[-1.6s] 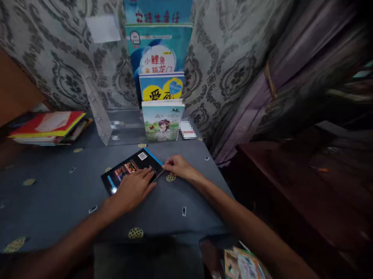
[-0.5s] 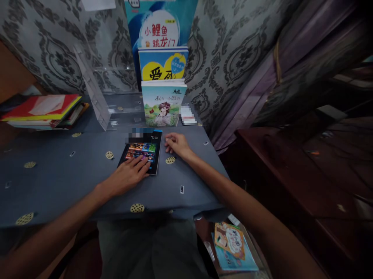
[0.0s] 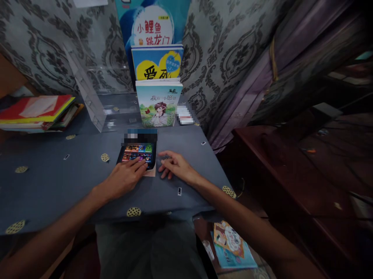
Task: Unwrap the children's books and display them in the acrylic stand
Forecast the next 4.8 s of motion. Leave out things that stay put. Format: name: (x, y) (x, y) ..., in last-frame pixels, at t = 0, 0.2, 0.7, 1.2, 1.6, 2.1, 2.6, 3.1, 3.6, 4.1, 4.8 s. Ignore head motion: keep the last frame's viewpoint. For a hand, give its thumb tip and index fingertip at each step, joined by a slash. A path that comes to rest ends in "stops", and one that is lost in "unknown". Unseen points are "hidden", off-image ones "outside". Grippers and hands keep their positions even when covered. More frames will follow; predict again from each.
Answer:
blue book with Earth cover: (138, 152) (137, 152) (139, 153) (139, 155) (138, 136) (138, 149) (144, 154) (145, 150) (156, 98) (159, 88) (159, 102)
left hand: (142, 172)/(148, 166) (140, 172)/(148, 167) (131, 151)/(131, 143) (129, 144)/(132, 138) (128, 130)/(130, 119) (123, 147)/(127, 129) (134, 146)/(136, 144) (132, 145)/(134, 141) (137, 101)/(140, 99) (138, 92)/(140, 90) (141, 106)/(139, 106)
right hand: (159, 162)/(157, 156) (158, 161)/(155, 156) (154, 153)/(151, 145) (151, 151)/(149, 141) (152, 148)/(151, 146) (162, 141)/(152, 136) (164, 136)/(163, 125) (156, 143)/(156, 146) (170, 99)/(169, 102) (173, 90)/(170, 88) (174, 105)/(177, 108)

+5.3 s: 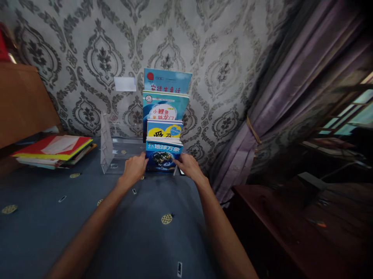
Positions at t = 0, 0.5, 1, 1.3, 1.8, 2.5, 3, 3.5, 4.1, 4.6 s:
left hand: (147, 159)/(145, 158) (148, 154)/(148, 139) (146, 153)/(148, 138) (147, 154)/(143, 139) (148, 156)/(148, 142) (148, 158)/(147, 143) (136, 153)/(139, 140) (142, 156)/(147, 143) (123, 145)/(127, 132) (102, 132)/(104, 123)
right hand: (174, 160)/(177, 163) (180, 147)/(179, 147) (181, 143)/(178, 152) (181, 143)/(178, 145) (182, 143)/(176, 152) (181, 143)/(176, 151) (185, 142)/(181, 143) (178, 144)/(174, 144) (181, 144)/(181, 141) (118, 216)/(113, 217)

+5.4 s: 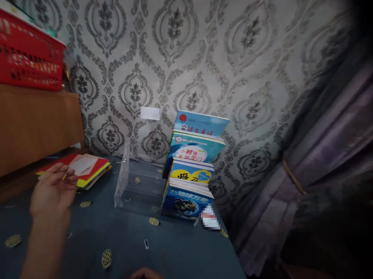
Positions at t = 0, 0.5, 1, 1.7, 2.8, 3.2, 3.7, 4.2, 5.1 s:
red picture puzzle book: (79, 165) (79, 165) (74, 168) (67, 177) (97, 274) (113, 275) outside outside outside
left hand: (69, 171)/(60, 165) (69, 170)/(75, 164) (89, 178)/(81, 173) (60, 195)/(74, 182) outside (85, 277)/(85, 262) outside outside (132, 233)/(138, 228)

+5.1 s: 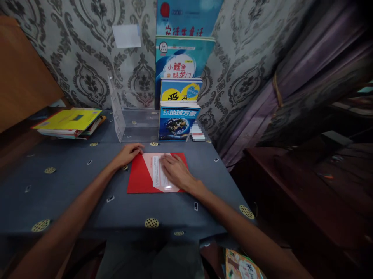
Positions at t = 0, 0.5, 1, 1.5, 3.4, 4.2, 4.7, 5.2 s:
left hand: (139, 149)/(144, 148) (139, 149)/(142, 149) (146, 155)/(148, 156) (182, 172)/(185, 167) (144, 151)/(141, 156) (136, 156)/(144, 147) (141, 154)/(145, 150) (149, 158)/(151, 155)
right hand: (163, 166)/(157, 162) (130, 197)/(121, 192) (175, 154)/(169, 151) (181, 147)/(174, 148) (178, 162)/(177, 160) (143, 163)/(137, 159) (174, 152)/(168, 150) (175, 154)/(169, 151)

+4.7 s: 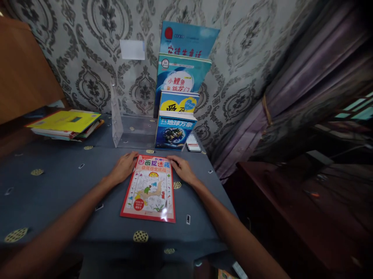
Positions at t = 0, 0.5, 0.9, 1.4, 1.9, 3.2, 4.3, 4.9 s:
red picture puzzle book: (151, 186) (148, 187) (148, 187) (150, 187) (140, 187) (138, 185) (141, 180) (142, 179)
left hand: (136, 161)/(140, 157) (144, 166)/(146, 162) (145, 167)/(150, 162) (145, 167)/(150, 161) (145, 164)/(149, 161) (163, 179)/(159, 181) (156, 168)/(156, 162) (135, 210)/(150, 192)
right hand: (169, 161)/(163, 158) (170, 164)/(164, 160) (171, 214)/(161, 207) (122, 253)/(121, 217) (141, 252)/(140, 221) (180, 159)/(173, 162) (169, 162)/(166, 160) (157, 178)/(153, 180)

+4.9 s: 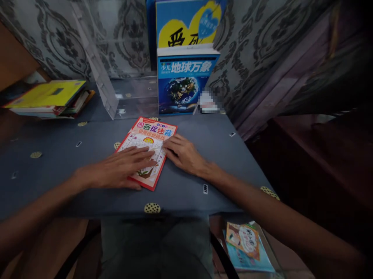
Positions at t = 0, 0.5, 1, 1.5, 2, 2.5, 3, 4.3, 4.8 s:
red picture puzzle book: (146, 151) (143, 149) (143, 151) (142, 152) (143, 150) (144, 155) (143, 155) (127, 134) (126, 134)
left hand: (143, 185)/(157, 165) (140, 180)/(148, 175) (138, 181)/(148, 177) (138, 186)/(149, 182) (138, 165)/(144, 162) (138, 137)/(139, 133) (136, 129)/(141, 130) (78, 128)/(97, 135) (88, 126)/(110, 117)
right hand: (164, 149)/(161, 151) (155, 164)/(150, 167) (157, 173)/(152, 175) (158, 186)/(149, 186) (150, 202)/(149, 200) (165, 142)/(165, 130) (156, 151)/(161, 132) (159, 136)/(159, 114) (153, 136)/(158, 103)

